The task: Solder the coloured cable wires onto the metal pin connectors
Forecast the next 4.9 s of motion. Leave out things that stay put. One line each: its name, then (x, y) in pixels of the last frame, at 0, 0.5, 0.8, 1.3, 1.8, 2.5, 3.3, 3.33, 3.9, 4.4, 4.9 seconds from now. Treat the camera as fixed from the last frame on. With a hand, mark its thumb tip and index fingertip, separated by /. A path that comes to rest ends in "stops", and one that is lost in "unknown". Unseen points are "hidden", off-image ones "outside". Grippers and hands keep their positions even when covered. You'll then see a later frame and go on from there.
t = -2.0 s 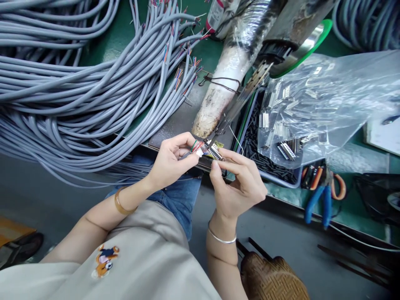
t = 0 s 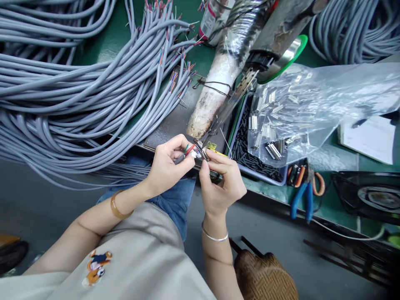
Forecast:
metal pin connector: (201, 151) (203, 148) (200, 150) (202, 149) (203, 148) (201, 162) (204, 152) (205, 153) (202, 156) (210, 174) (194, 176)
grey cable with coloured wires: (184, 154) (185, 152) (185, 152) (184, 154) (185, 153) (182, 157) (186, 147) (187, 147) (184, 150) (183, 173) (187, 172)
thin silver solder wire: (226, 142) (226, 139) (226, 140) (225, 140) (227, 138) (241, 145) (224, 141) (225, 141) (226, 141) (233, 142) (225, 140)
left hand: (194, 157)/(190, 157) (199, 154)/(193, 154) (198, 155)/(189, 155) (194, 157)/(190, 157) (197, 153)/(192, 155) (198, 163)/(190, 164) (198, 152)/(194, 153) (197, 153)/(194, 153) (198, 154)/(190, 156) (197, 177)/(198, 172) (196, 181)/(193, 178)
right hand: (202, 162)/(204, 166) (203, 159)/(204, 161) (201, 161)/(203, 167) (201, 159)/(202, 164) (201, 157)/(203, 159) (244, 184)/(265, 180) (205, 159)/(206, 162) (204, 159)/(206, 163) (204, 165)/(205, 168) (209, 178)/(212, 181) (244, 187)/(243, 188)

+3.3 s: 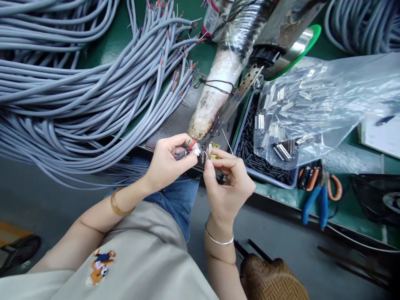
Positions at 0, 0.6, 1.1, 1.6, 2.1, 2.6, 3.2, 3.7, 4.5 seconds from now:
metal pin connector: (206, 154) (204, 157) (212, 176) (195, 179) (198, 180) (198, 173) (199, 174) (197, 168) (201, 156)
grey cable with coloured wires: (188, 148) (185, 151) (184, 175) (188, 173) (185, 184) (182, 184) (184, 181) (187, 170) (190, 160)
thin silver solder wire: (227, 142) (228, 142) (236, 143) (227, 141) (223, 147) (231, 152) (230, 148) (233, 151) (233, 133)
left hand: (198, 154)/(195, 155) (199, 155)/(191, 157) (198, 179)/(199, 174) (197, 183)/(194, 180) (195, 191)/(198, 186) (192, 194)/(195, 187) (198, 186)/(193, 183) (196, 176)/(181, 172) (202, 163)/(189, 162)
right hand: (206, 161)/(208, 164) (206, 167)/(207, 170) (210, 180)/(214, 184) (247, 192)/(246, 192) (199, 183)/(197, 178) (196, 192)/(194, 191) (201, 186)/(197, 184) (233, 192)/(237, 194) (203, 169)/(203, 173)

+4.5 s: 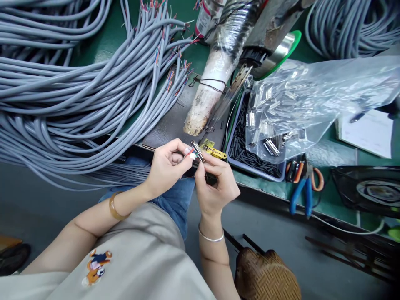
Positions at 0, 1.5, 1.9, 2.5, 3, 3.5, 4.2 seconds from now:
thin silver solder wire: (227, 129) (223, 125) (223, 127) (221, 129) stops
left hand: (199, 158)/(186, 159) (196, 152)/(188, 153) (195, 149)/(189, 152) (194, 150)/(190, 152) (195, 149)/(192, 151) (196, 151)/(190, 151) (200, 150)/(188, 151)
right hand: (199, 165)/(199, 168) (200, 158)/(201, 161) (199, 154)/(201, 158) (197, 159)/(200, 164) (199, 150)/(201, 154) (197, 155)/(199, 160) (197, 158)/(200, 164)

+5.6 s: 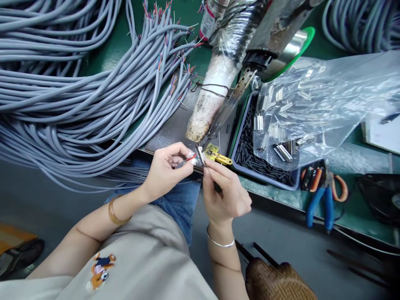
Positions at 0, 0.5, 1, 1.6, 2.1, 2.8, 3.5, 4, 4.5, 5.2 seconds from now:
metal pin connector: (201, 156) (202, 155) (205, 150) (202, 159) (192, 178) (190, 177) (196, 194) (196, 178) (196, 177) (195, 182)
grey cable with coloured wires: (186, 162) (185, 163) (185, 159) (185, 165) (181, 177) (178, 178) (183, 190) (178, 184) (178, 182) (183, 183)
thin silver solder wire: (219, 141) (227, 134) (229, 131) (231, 135) (248, 168) (226, 154) (220, 153) (226, 157) (225, 157) (225, 152)
left hand: (197, 165)/(190, 162) (197, 164)/(192, 163) (200, 158)/(195, 159) (198, 171)/(192, 164) (192, 186)/(187, 178) (187, 184)/(187, 176) (195, 195)/(191, 192) (190, 192)/(195, 183) (190, 191)/(194, 181) (196, 188)/(187, 185)
right hand: (206, 173)/(206, 171) (209, 171)/(210, 171) (204, 165)/(205, 166) (202, 173)/(203, 177) (263, 212)/(260, 203) (199, 186)/(193, 176) (201, 182)/(189, 181) (194, 190)/(193, 181) (186, 195)/(180, 189) (211, 187)/(208, 192)

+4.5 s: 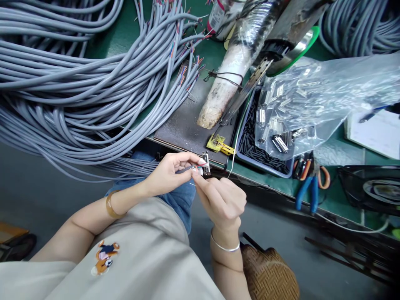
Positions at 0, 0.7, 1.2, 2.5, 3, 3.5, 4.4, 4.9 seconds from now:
metal pin connector: (206, 163) (207, 166) (206, 158) (211, 140) (213, 139) (212, 140) (210, 138) (215, 163)
grey cable with coloured wires: (188, 168) (195, 168) (195, 161) (199, 144) (199, 142) (199, 144) (197, 143) (204, 160)
thin silver solder wire: (236, 143) (235, 139) (243, 148) (239, 122) (236, 119) (231, 126) (231, 126) (222, 136)
left hand: (201, 175)/(204, 167) (207, 172)/(198, 170) (210, 166)/(194, 162) (207, 148)/(199, 146) (210, 144)/(200, 142) (213, 148)/(200, 144) (209, 145)/(199, 143) (219, 162)/(204, 158)
right hand: (196, 180)/(192, 174) (221, 171)/(217, 177) (246, 183)/(242, 178) (213, 156)/(215, 159) (215, 150)/(216, 152) (212, 154)/(215, 157) (209, 151)/(211, 154) (212, 168)/(217, 173)

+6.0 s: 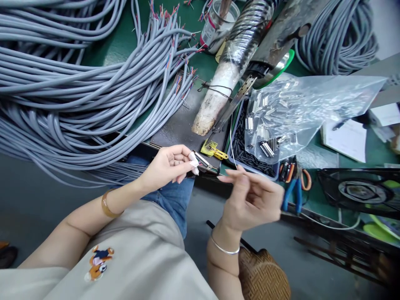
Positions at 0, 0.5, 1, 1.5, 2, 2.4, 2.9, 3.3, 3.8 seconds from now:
metal pin connector: (202, 161) (207, 162) (202, 152) (206, 144) (203, 146) (204, 144) (208, 143) (204, 150) (203, 156)
grey cable with coloured wires: (191, 165) (195, 166) (191, 155) (189, 150) (189, 150) (189, 152) (191, 150) (188, 159) (189, 166)
thin silver solder wire: (231, 141) (225, 140) (227, 135) (225, 133) (224, 134) (226, 132) (222, 134) (226, 131) (250, 154)
left hand: (203, 164)/(193, 164) (210, 173)/(197, 168) (201, 158)/(194, 156) (201, 149)/(196, 149) (202, 149)/(194, 150) (198, 149)/(200, 152) (199, 145)/(202, 151) (198, 160)/(201, 159) (196, 171)/(196, 162)
right hand: (238, 174)/(245, 172) (218, 168)/(222, 174) (205, 164)/(206, 167) (206, 156)/(209, 159) (204, 158)/(206, 161) (206, 156)/(208, 158) (205, 154)/(206, 155) (208, 160)/(209, 161) (249, 203)/(254, 196)

